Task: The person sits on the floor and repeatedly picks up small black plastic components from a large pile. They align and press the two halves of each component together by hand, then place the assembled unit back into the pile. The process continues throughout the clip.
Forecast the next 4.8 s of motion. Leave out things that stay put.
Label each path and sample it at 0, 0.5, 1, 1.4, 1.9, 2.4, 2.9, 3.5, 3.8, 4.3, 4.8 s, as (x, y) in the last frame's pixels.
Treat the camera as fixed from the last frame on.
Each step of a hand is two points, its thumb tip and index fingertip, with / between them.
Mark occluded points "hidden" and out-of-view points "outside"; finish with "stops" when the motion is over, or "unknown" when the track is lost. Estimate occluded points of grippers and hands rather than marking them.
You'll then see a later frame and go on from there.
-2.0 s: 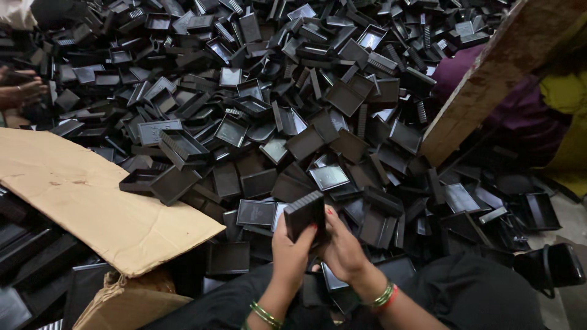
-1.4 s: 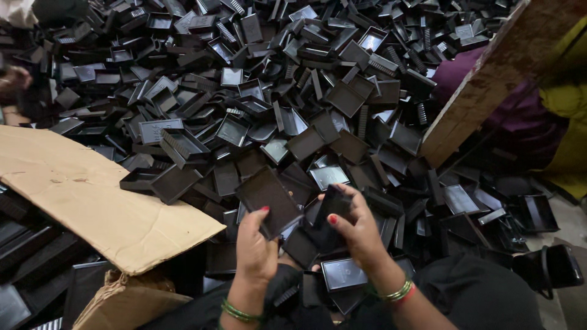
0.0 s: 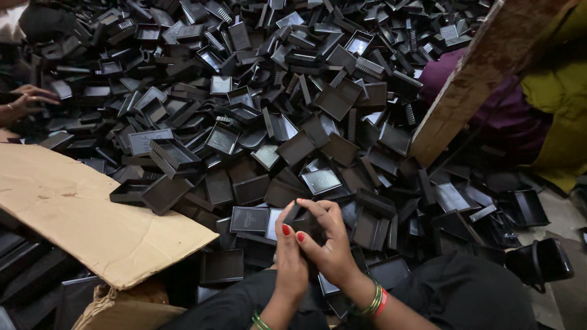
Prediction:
black plastic case half: (295, 225) (292, 220) (333, 244) hidden hidden hidden hidden hidden hidden hidden hidden
black plastic case half with ribbed edge: (308, 224) (299, 218) (341, 241) hidden hidden hidden hidden hidden hidden hidden hidden
glossy black plastic tray half: (222, 138) (222, 138) (222, 138) (222, 138) (222, 138) (222, 138) (229, 138) (314, 236) (319, 238) (334, 249) (343, 248)
black plastic case half: (371, 229) (371, 229) (371, 229) (371, 229) (371, 229) (377, 221) (350, 226) (338, 240) (344, 246) (350, 246) (358, 247)
left hand: (284, 229)/(294, 205) (292, 228)/(289, 203) (338, 245)/(330, 242) (295, 225)/(270, 216) (284, 226)/(259, 222) (265, 181)/(248, 173) (246, 145)/(224, 130) (320, 242)/(304, 224) (320, 243)/(305, 226) (332, 239)/(328, 228) (345, 247)/(340, 250)
right hand: (298, 237)/(301, 203) (301, 230)/(298, 200) (354, 218)/(353, 224) unknown

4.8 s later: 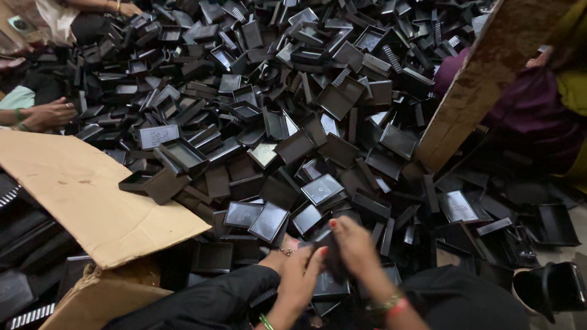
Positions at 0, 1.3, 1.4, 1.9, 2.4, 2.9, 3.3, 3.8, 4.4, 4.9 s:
matte black plastic case half: (166, 185) (294, 244) (309, 253) (316, 247) (315, 241) (311, 238) (310, 242) (316, 251) hidden hidden
black plastic case half with ribbed edge: hidden (308, 233) (320, 244) (327, 245) (323, 238) (318, 236) (317, 239) (324, 247) hidden hidden
left hand: (323, 250)/(320, 253) (311, 267)/(268, 215) (319, 268)/(283, 221) (306, 242)/(317, 231) (313, 238)/(310, 230) (309, 237)/(309, 228) (308, 243)/(310, 231) (329, 263)/(323, 258) (234, 179)/(220, 164) (213, 144)/(203, 139)
right hand: (342, 220)/(344, 230) (300, 231)/(310, 212) (312, 236)/(318, 223) (320, 246)/(331, 224) (324, 243)/(327, 223) (318, 244)/(322, 222) (330, 245)/(317, 225) (333, 225)/(331, 235) (454, 211)/(448, 193) (360, 208)/(362, 192)

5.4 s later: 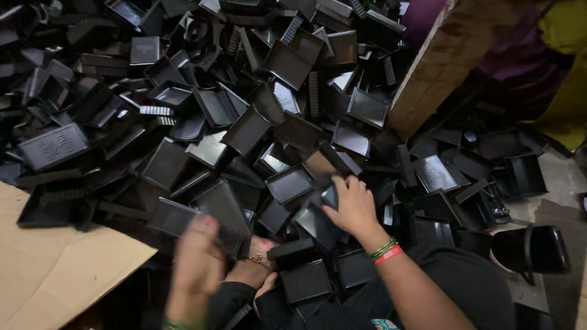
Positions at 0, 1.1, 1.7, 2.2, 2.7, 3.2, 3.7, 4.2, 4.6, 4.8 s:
black plastic case half: (223, 216) (282, 250) (279, 264) (267, 263) hidden hidden hidden hidden hidden hidden
black plastic case half with ribbed edge: (332, 196) (294, 243) (288, 261) (275, 258) hidden hidden hidden hidden hidden hidden
black plastic case half with ribbed edge: hidden hidden hidden hidden (215, 195) (226, 216) (240, 241) (256, 270) (257, 246) (253, 249)
black plastic case half: hidden hidden hidden hidden hidden hidden hidden (310, 193) (274, 254) (270, 256)
left hand: (208, 222)/(214, 215) (292, 264)/(280, 235) (265, 252)/(279, 237) (246, 246)/(252, 253) (226, 206)/(220, 198) (275, 274)/(274, 273) (302, 291)/(295, 283) (274, 274)/(270, 253) (259, 259)/(257, 228) (256, 265)/(251, 234)
right hand: (326, 206)/(336, 176) (297, 244)/(288, 219) (296, 245)/(276, 228) (276, 279)/(283, 254) outside (288, 200)/(282, 177) (308, 203)/(323, 169) (300, 216)/(302, 172) (278, 283)/(268, 211) (280, 280)/(268, 208)

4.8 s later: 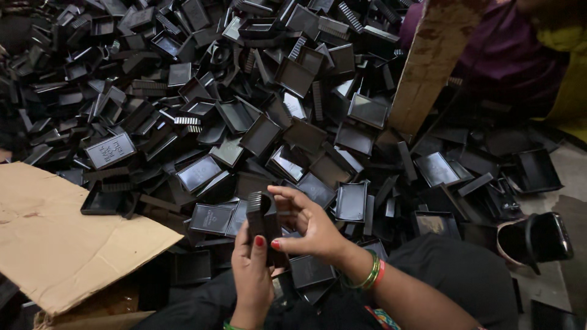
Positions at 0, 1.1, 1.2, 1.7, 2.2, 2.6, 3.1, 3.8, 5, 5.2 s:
black plastic case half with ribbed edge: (258, 223) (257, 222) (260, 224) (312, 222) hidden hidden hidden hidden hidden hidden
black plastic case half: (272, 229) (278, 226) (280, 226) (322, 221) hidden hidden hidden hidden hidden hidden
black plastic case half with ribbed edge: (187, 121) (187, 121) (187, 121) (187, 121) (187, 121) (188, 118) (278, 216) (281, 236) stops
left hand: (260, 237)/(259, 215) (261, 234)/(252, 221) (260, 239)/(255, 226) (325, 242)/(319, 231) (232, 131)/(176, 117) (226, 124)/(194, 110) (280, 243)/(270, 207) (278, 273)/(254, 223) (276, 263)/(251, 216) (280, 262)/(250, 215)
right hand: (277, 244)/(270, 188) (274, 247)/(271, 200) (274, 244)/(274, 198) (319, 194)/(319, 191) outside/(575, 149) (420, 135)/(402, 140) (312, 224)/(296, 179) (284, 275)/(272, 213) (280, 276)/(264, 213) (278, 275)/(267, 208)

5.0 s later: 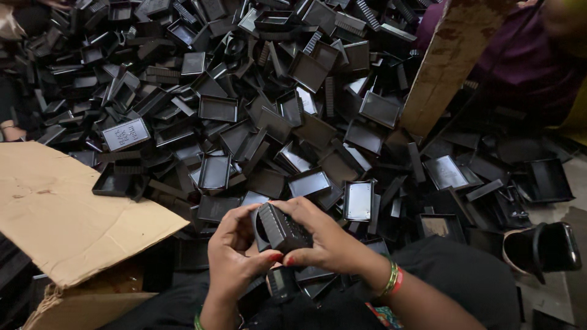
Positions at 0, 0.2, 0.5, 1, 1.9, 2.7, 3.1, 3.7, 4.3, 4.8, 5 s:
black plastic case half with ribbed edge: (282, 228) (283, 226) (281, 229) (259, 241) hidden hidden hidden hidden hidden hidden hidden
black plastic case half: hidden hidden hidden hidden hidden hidden hidden hidden (222, 257) (237, 264) (202, 241)
glossy black plastic tray half: hidden hidden hidden hidden hidden hidden hidden hidden (291, 206) (236, 214) (256, 197)
left hand: (281, 252)/(258, 205) (285, 252)/(258, 204) (287, 257)/(262, 206) (232, 225)/(246, 230) (234, 123)/(215, 114) (234, 210)/(228, 187) (228, 244)/(222, 235) (196, 240)/(184, 232) (217, 250)/(208, 226) (246, 274)/(220, 247) (210, 240)/(194, 217)
right hand: (285, 265)/(272, 203) (283, 264)/(275, 198) (281, 268)/(275, 201) (268, 268)/(266, 228) outside (268, 206)/(270, 184) (262, 213)/(266, 205) (281, 211)/(283, 194) (304, 194)/(309, 187) (256, 219)/(246, 192) (245, 209)/(255, 176)

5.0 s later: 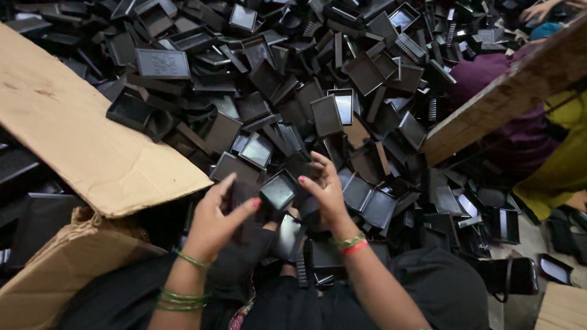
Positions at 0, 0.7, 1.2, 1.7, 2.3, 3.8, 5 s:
black plastic case half: (242, 204) (268, 206) (313, 214) hidden hidden hidden hidden
glossy black plastic tray half: (307, 174) (277, 199) (321, 212) hidden hidden hidden hidden
black plastic case half: hidden hidden hidden hidden (266, 171) (278, 204) (302, 217)
black plastic case half with ribbed edge: hidden hidden hidden hidden (311, 205) (291, 201) (310, 220)
left hand: (256, 205)/(235, 177) (265, 200)/(270, 179) (316, 225)/(306, 216) (307, 214)/(283, 180) (276, 182)/(243, 151) (273, 203)/(275, 189) (308, 225)/(297, 223)
right hand: (297, 183)/(308, 154) (279, 203)/(277, 172) (329, 193)/(326, 196) outside (307, 219)/(312, 198) (287, 210)/(292, 179) (320, 196)/(316, 207)

